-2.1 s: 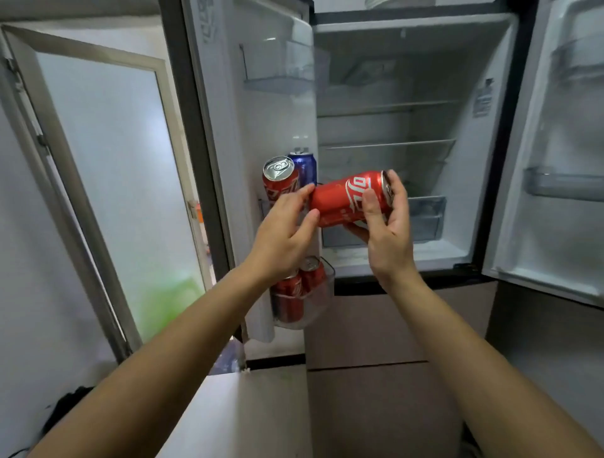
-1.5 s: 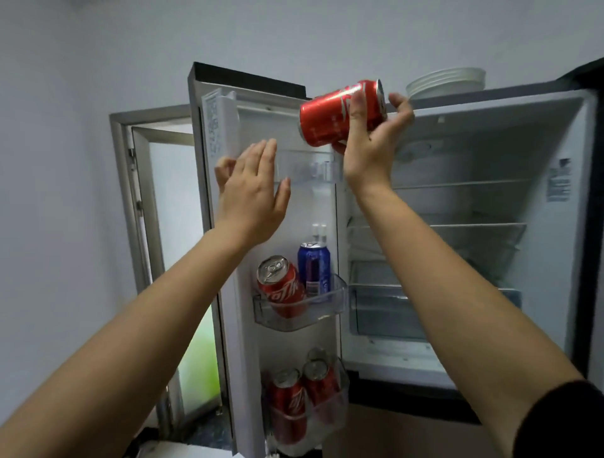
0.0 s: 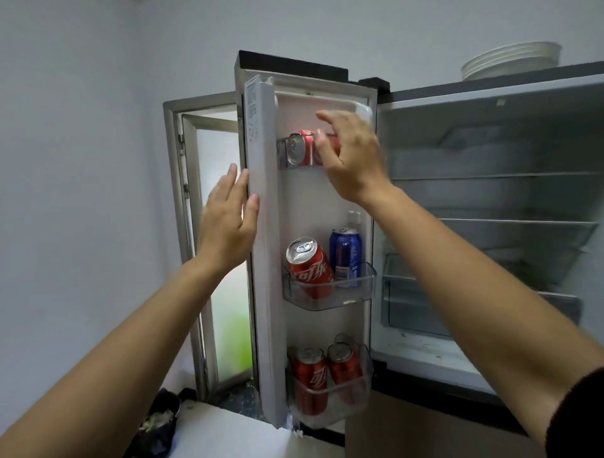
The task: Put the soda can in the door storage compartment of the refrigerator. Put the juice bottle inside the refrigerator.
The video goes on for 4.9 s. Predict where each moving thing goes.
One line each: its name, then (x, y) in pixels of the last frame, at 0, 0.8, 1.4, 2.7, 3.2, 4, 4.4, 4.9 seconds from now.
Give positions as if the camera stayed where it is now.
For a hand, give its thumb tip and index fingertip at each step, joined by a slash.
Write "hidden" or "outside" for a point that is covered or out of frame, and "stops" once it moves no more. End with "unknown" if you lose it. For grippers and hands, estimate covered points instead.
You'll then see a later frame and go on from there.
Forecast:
left hand: (254, 195)/(244, 168) outside unknown
right hand: (320, 133)/(318, 119) outside unknown

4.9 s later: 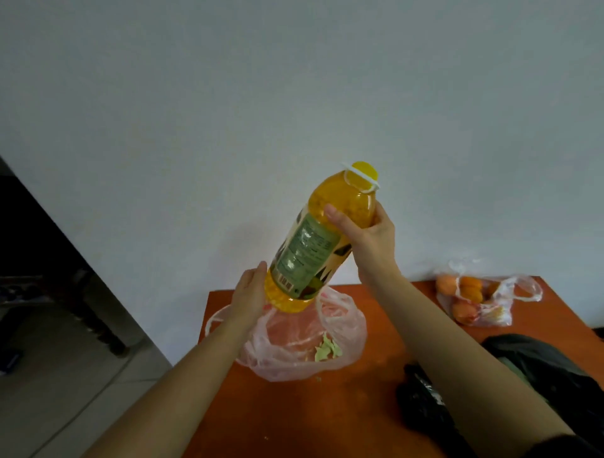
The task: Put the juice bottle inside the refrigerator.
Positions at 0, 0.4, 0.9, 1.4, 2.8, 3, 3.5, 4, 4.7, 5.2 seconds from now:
orange juice bottle: (321, 239) (423, 280) outside hidden hidden hidden hidden hidden hidden hidden
left hand: (266, 260)/(273, 271) (350, 265)/(358, 284) outside unknown
right hand: (326, 212)/(345, 199) (490, 262)/(488, 246) unknown

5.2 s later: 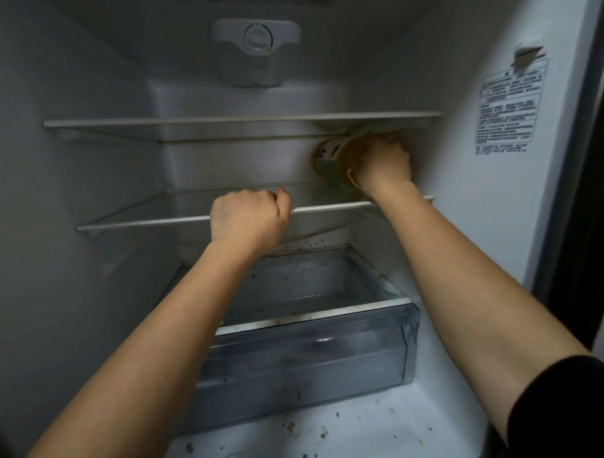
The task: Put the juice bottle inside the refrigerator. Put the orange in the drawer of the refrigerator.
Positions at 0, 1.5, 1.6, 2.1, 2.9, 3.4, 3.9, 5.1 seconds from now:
clear refrigerator drawer: (297, 366) (306, 451) outside stops
left hand: (280, 185)/(268, 205) (257, 435)/(232, 409) (259, 457)/(232, 426) outside unknown
right hand: (357, 157)/(366, 149) (351, 437)/(363, 384) (360, 455)/(372, 397) outside/(391, 416) unknown

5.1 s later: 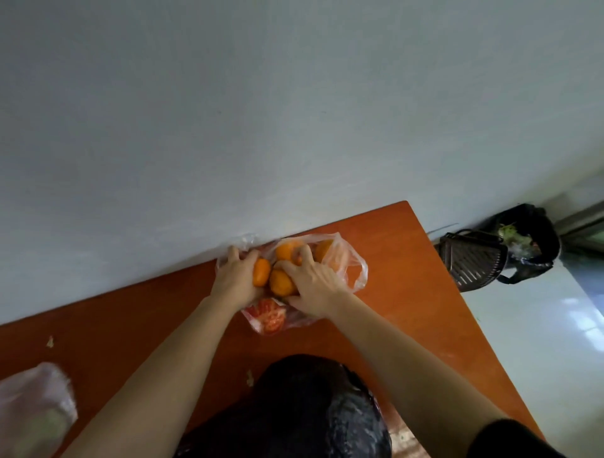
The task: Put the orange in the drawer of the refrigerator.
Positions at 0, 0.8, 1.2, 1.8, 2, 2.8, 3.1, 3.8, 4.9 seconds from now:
orange: (260, 272) (380, 292) hidden hidden hidden hidden hidden hidden hidden
orange: (282, 281) outside hidden hidden hidden hidden hidden hidden hidden
left hand: (269, 293)/(261, 257) (424, 326)/(383, 227) unknown
right hand: (284, 297)/(277, 261) (579, 373)/outside unknown

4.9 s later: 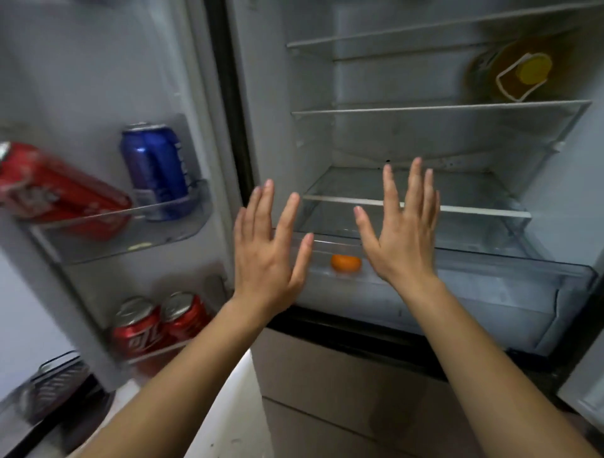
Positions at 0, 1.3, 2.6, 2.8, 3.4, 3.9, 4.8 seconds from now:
left hand: (306, 233)/(290, 196) outside outside outside outside outside outside
right hand: (360, 208)/(390, 166) outside outside outside outside outside outside

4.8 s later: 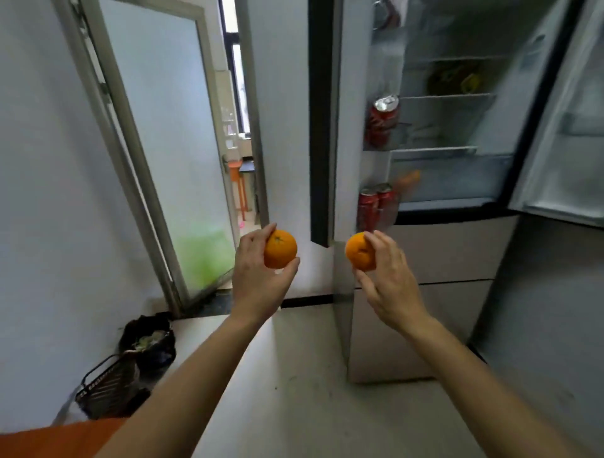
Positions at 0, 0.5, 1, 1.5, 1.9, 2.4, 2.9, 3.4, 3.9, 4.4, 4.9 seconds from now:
orange: (279, 248) (455, 191) (461, 121) (434, 149) (431, 168) (434, 173) (434, 173) hidden hidden hidden hidden
orange: (361, 250) (510, 200) (499, 128) (452, 148) (438, 173) (444, 179) (444, 179) (444, 179) hidden hidden hidden
left hand: (300, 261)/(274, 223) (461, 207)/(444, 180) (466, 132)/(453, 112) (430, 161)/(424, 151) (425, 173)/(421, 171) (425, 169)/(418, 166) (425, 130)/(410, 126) (433, 167)/(418, 155) (268, 348)/(213, 346) outside outside
right hand: (355, 272)/(368, 234) (497, 215)/(522, 187) (488, 140)/(505, 117) (449, 157)/(447, 146) (442, 177)/(436, 176) (436, 165)/(430, 161) (439, 130)/(439, 121) (435, 152)/(439, 137) (310, 270)/(297, 236) (74, 380)/(64, 349) outside

